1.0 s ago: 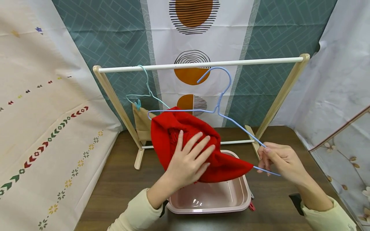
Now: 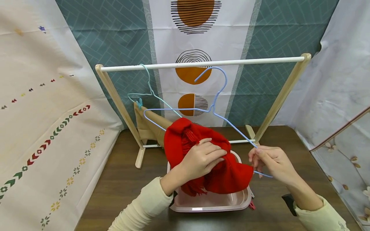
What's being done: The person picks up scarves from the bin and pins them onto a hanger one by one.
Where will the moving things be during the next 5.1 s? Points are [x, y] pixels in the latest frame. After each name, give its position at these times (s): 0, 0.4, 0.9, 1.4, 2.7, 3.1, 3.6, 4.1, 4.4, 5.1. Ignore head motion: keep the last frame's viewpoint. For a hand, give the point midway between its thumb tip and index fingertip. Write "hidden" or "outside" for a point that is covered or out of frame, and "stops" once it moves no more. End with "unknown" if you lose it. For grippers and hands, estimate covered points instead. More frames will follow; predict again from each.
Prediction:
red fringed scarf: [205, 157] [209, 155] [208, 152] [194, 153] hidden [201, 156] [205, 161] [220, 163] [228, 168] [218, 184]
blue wire hanger: [212, 114] [218, 110] [219, 109] [224, 111] [223, 113] [225, 113] [220, 127] [239, 107] [234, 101] [231, 102]
left hand: [224, 156] [207, 144] [181, 135] [160, 119] unknown
right hand: [252, 157] [253, 155] [255, 156] [260, 159] [256, 161] [258, 160] [259, 168] [265, 159] [260, 156] [256, 155]

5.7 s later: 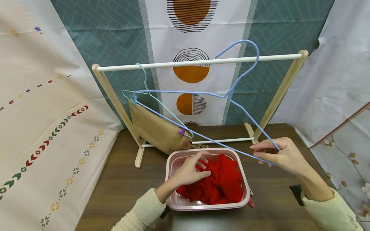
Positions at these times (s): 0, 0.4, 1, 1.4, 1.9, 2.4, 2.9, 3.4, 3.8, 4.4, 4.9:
red fringed scarf: [217, 182] [217, 182] [215, 183] [213, 182] [213, 176] [210, 184] [210, 179] [206, 177] [201, 176] [189, 156] [181, 141]
blue wire hanger: [228, 100] [228, 100] [223, 104] [222, 104] [225, 103] [226, 102] [225, 102] [228, 101] [236, 95] [237, 91] [237, 90]
left hand: [209, 165] [207, 166] [209, 177] [206, 174] [205, 155] [202, 176] [208, 165] unknown
right hand: [254, 153] [254, 153] [251, 152] [251, 152] [252, 150] [253, 149] [252, 148] [253, 148] [260, 143] [262, 139] [259, 141]

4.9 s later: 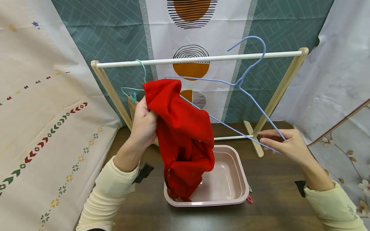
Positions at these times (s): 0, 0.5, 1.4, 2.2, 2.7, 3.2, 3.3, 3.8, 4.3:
red fringed scarf: [182, 138] [185, 156] [197, 179] [197, 182] [190, 161] [187, 147] [184, 152] [195, 174] [196, 184]
left hand: [164, 97] [180, 119] [191, 168] [183, 172] [176, 125] [170, 104] [172, 110] [199, 148] [191, 183]

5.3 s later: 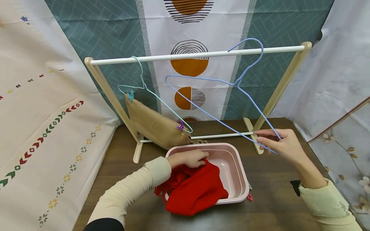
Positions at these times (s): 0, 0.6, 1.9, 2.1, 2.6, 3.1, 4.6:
red fringed scarf: [194, 187] [195, 160] [200, 140] [198, 137] [206, 142] [217, 141] [207, 140]
blue wire hanger: [236, 87] [238, 84] [223, 91] [217, 97] [213, 101] [236, 74] [222, 75]
left hand: [204, 163] [187, 111] [186, 92] [190, 87] [205, 71] [179, 115] [179, 102]
right hand: [255, 137] [258, 135] [252, 142] [251, 146] [254, 142] [279, 121] [270, 115]

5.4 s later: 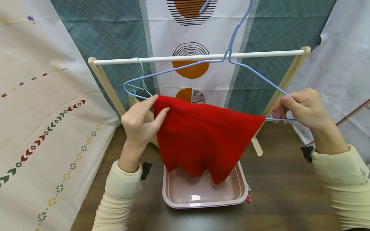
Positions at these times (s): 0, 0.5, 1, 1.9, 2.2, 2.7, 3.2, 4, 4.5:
red fringed scarf: [205, 136] [208, 149] [209, 140] [212, 140] [211, 143] [211, 147] [212, 149] [211, 152] [212, 152]
blue wire hanger: [227, 65] [221, 86] [214, 81] [217, 80] [217, 83] [222, 91] [225, 93] [230, 96] [230, 95]
grey clothespin: [249, 189] [249, 189] [249, 189] [249, 189] [253, 181] [259, 169] [264, 157] [184, 127] [185, 126]
left hand: [162, 101] [154, 102] [155, 106] [159, 107] [158, 108] [161, 111] [164, 112] [168, 115] [170, 115]
right hand: [276, 104] [270, 108] [235, 122] [252, 144] [241, 183] [244, 181] [264, 153] [185, 123] [190, 123]

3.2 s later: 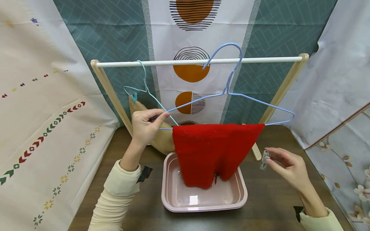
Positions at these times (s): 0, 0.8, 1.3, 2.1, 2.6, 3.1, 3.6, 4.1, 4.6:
red fringed scarf: [213, 151] [212, 155] [213, 155] [210, 142] [209, 145] [211, 146] [211, 151] stops
blue wire hanger: [226, 96] [231, 100] [231, 99] [218, 78] [219, 81] [221, 85] [222, 92] [225, 96] [225, 94]
grey clothespin: [265, 160] [186, 129] [187, 128] [177, 114] [176, 116] [178, 119] [180, 123] stops
red clothespin: hidden hidden hidden hidden [252, 185] [268, 157] [271, 134] [255, 125] [254, 122]
left hand: [166, 115] [170, 117] [172, 117] [157, 100] [156, 102] [159, 105] [162, 110] [162, 112] [162, 108]
right hand: [264, 156] [187, 125] [191, 125] [239, 194] [249, 185] [268, 159] [276, 134] [258, 126] unknown

